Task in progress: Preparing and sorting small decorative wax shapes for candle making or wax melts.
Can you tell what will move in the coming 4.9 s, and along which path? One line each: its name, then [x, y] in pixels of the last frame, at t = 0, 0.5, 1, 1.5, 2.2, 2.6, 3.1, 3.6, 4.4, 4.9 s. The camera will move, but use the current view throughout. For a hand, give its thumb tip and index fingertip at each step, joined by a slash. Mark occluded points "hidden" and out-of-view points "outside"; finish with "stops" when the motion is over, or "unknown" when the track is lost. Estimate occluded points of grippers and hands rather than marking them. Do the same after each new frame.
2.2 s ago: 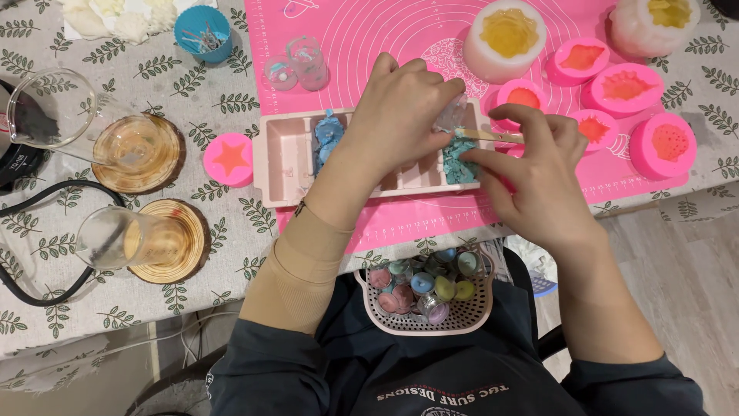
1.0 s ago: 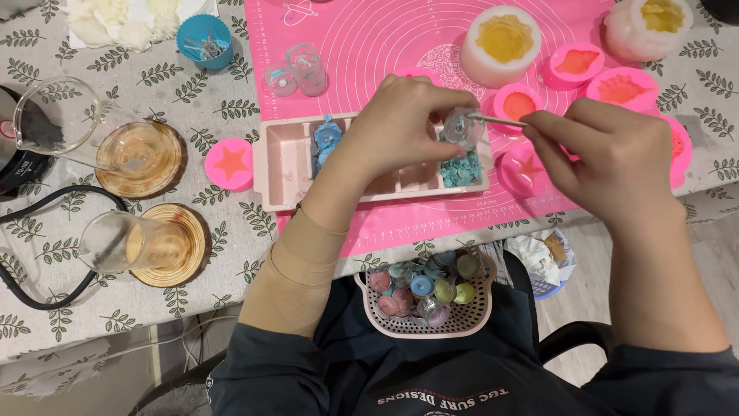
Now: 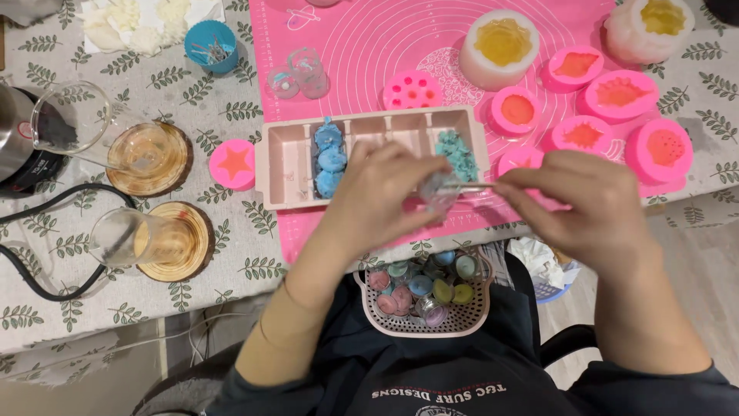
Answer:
wooden craft stick: [476, 186] [426, 229] [430, 225] [435, 224] [429, 229] [427, 226] [427, 227] [431, 222] [486, 127] [488, 131]
clear plastic tealight cup: [440, 190] [404, 233] [406, 231] [407, 232] [406, 231] [405, 230] [404, 231] [401, 233] [452, 144] [451, 127]
left hand: [452, 219]/[447, 175] [417, 248]/[394, 215] [417, 252]/[395, 216] [419, 251]/[393, 217] [418, 252]/[394, 218] [419, 253]/[393, 218] [418, 251]/[393, 218] [417, 249]/[391, 217] [452, 153]/[456, 110] [441, 145]/[461, 107]
right hand: [504, 184]/[510, 176] [444, 232]/[450, 231] [444, 221]/[449, 216] [447, 220]/[453, 216] [444, 221]/[447, 218] [443, 220]/[447, 218] [445, 222]/[446, 216] [441, 217]/[448, 212] [510, 126]/[508, 125] [507, 136]/[510, 132]

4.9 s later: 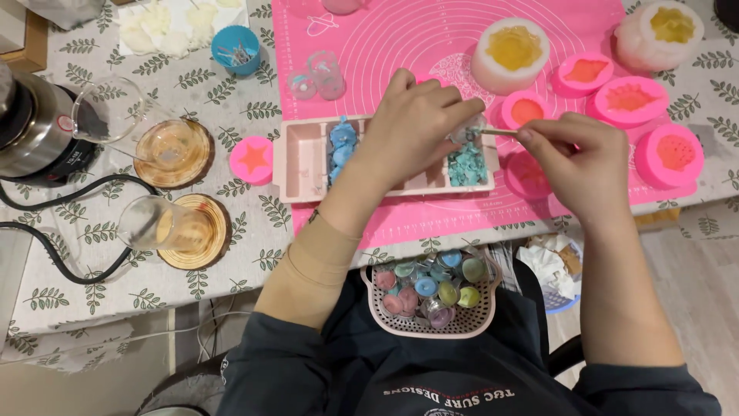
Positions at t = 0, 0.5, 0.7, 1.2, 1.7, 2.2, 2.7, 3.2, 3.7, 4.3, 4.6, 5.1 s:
wooden craft stick: [503, 133] [494, 140] [507, 131] [502, 141] [500, 152] [496, 154] [513, 130] [500, 134] [512, 128] [509, 129] [510, 142] [515, 181]
clear plastic tealight cup: [468, 127] [469, 123] [475, 121] [466, 119] [459, 113] [468, 111] [477, 121] [477, 129] stops
left hand: [458, 145]/[478, 108] [463, 123]/[475, 103] [465, 127]/[477, 102] [454, 140]/[469, 96] [458, 140]/[465, 89] [466, 141]/[470, 85] [469, 146]/[483, 95] [468, 154]/[488, 108] [465, 152]/[485, 110] [465, 131]/[488, 113] [459, 131]/[486, 111] [468, 160]/[480, 112]
right hand: [522, 137]/[525, 134] [511, 146]/[519, 139] [525, 139]/[531, 125] [521, 150]/[528, 140] [524, 158]/[528, 147] [520, 165]/[523, 157] [547, 139]/[551, 130] [523, 140]/[521, 124] [538, 136]/[537, 119] [528, 137]/[533, 127] [537, 154]/[535, 142] [531, 192]/[534, 176]

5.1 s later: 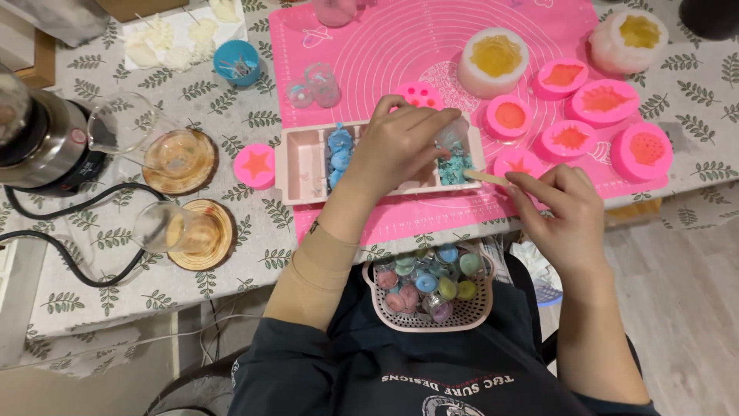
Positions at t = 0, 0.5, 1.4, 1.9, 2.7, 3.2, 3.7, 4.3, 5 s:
wooden craft stick: [494, 179] [488, 173] [510, 176] [511, 171] [505, 187] [516, 192] [515, 191] [515, 192] [497, 219]
clear plastic tealight cup: [451, 133] [443, 140] [320, 81] [315, 72] [312, 58] [307, 57] [273, 57] [282, 69] hidden
left hand: [448, 161]/[457, 115] [444, 164]/[450, 120] [339, 92]/[315, 57] [322, 79]/[297, 61] [322, 65]/[294, 29] [306, 68]/[292, 58] [274, 72]/[263, 66] [279, 87]/[264, 56] [410, 264]/[402, 250]
right hand: [510, 190]/[511, 174] [506, 186]/[506, 167] [525, 175]/[529, 180] [527, 171]/[529, 176] [520, 187]/[521, 193] [533, 193]/[531, 196] [531, 194]/[530, 194] [531, 194]/[531, 197] [516, 226]/[514, 234]

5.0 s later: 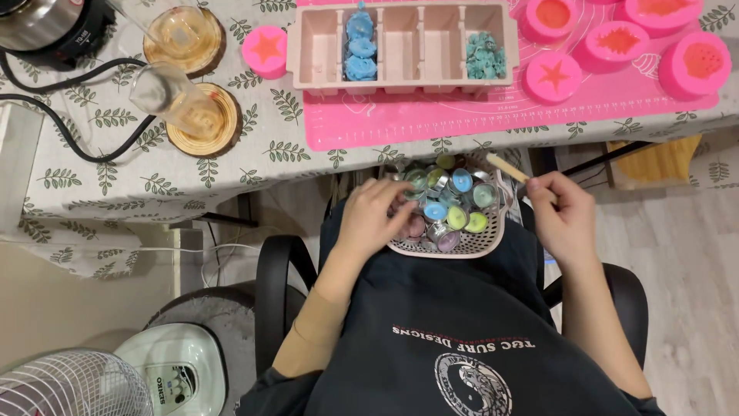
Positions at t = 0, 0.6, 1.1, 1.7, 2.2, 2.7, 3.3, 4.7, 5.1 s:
wooden craft stick: [516, 173] [489, 182] [488, 185] [486, 182] [486, 183] [511, 177] [494, 159] [482, 150] [492, 134]
tealight cup with teal wax: hidden hidden hidden hidden hidden [435, 187] [423, 152] [434, 163] [436, 162]
left hand: [419, 207]/[413, 192] [403, 227]/[407, 210] [393, 210]/[405, 200] [399, 223]/[396, 226] [406, 225]/[402, 223] [433, 208]/[423, 203] [433, 173]/[413, 132] [444, 183]/[432, 141] [445, 184]/[431, 143]
right hand: [535, 181]/[532, 191] [502, 195]/[500, 204] [502, 197]/[499, 206] [503, 196]/[498, 204] [502, 197]/[497, 205] [523, 191]/[518, 200] [511, 159]/[514, 147] [477, 139]/[472, 145] [469, 129]/[459, 154]

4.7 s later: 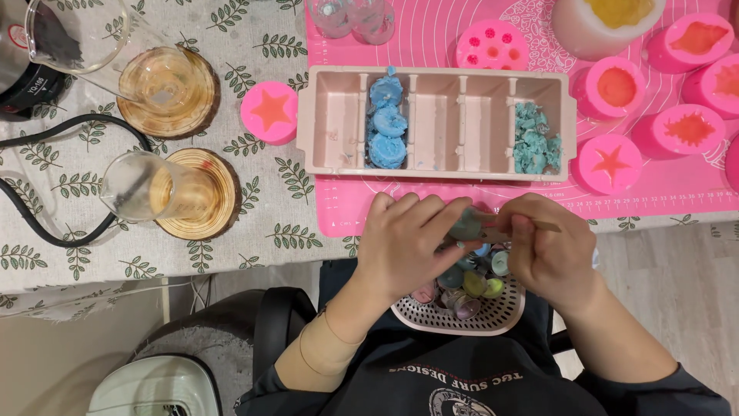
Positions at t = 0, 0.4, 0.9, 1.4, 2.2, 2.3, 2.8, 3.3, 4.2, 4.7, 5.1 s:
wooden craft stick: [525, 221] [537, 200] [525, 213] [497, 223] [498, 221] [491, 220] [491, 215] [492, 212] [480, 208] [487, 213] [493, 218]
left hand: [475, 249]/[465, 201] [475, 251]/[463, 204] [486, 253]/[452, 211] [471, 240]/[462, 199] [481, 251]/[466, 207] [481, 252]/[466, 207] [481, 253]/[463, 205] [480, 249]/[462, 205] [480, 249]/[464, 203] [477, 252]/[462, 206] [488, 244]/[450, 214]
right hand: [519, 205]/[514, 213] [510, 191]/[493, 213] [538, 190]/[501, 201] [513, 239]/[518, 226] [511, 240]/[529, 240] [511, 236]/[525, 236] [512, 217]/[521, 218] [510, 216]/[511, 211] [498, 216]/[504, 206] [496, 232]/[500, 207] [505, 242]/[526, 236]

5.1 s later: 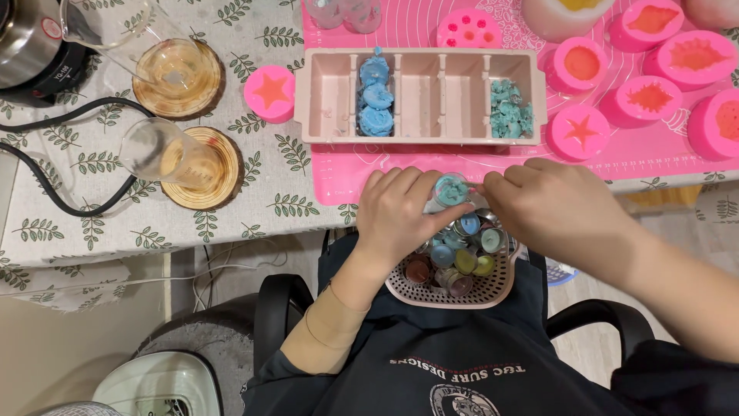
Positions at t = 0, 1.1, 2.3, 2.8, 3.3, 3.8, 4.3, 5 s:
wooden craft stick: [473, 185] [452, 181] [470, 172] [475, 177] [477, 174] [473, 184] [465, 181] [454, 178]
left hand: [470, 210]/[435, 184] [463, 202]/[439, 168] [435, 218]/[422, 200] [508, 128]/[493, 115] [469, 165]/[456, 124] [461, 210]/[437, 173] [465, 198]/[443, 168] [473, 205]/[439, 167]
right hand: [486, 206]/[504, 199] [474, 193]/[473, 175] [488, 181]/[496, 172] [486, 186]/[494, 173] [490, 184]/[498, 175] [487, 200]/[498, 194] [501, 217]/[486, 181] [480, 208]/[478, 176]

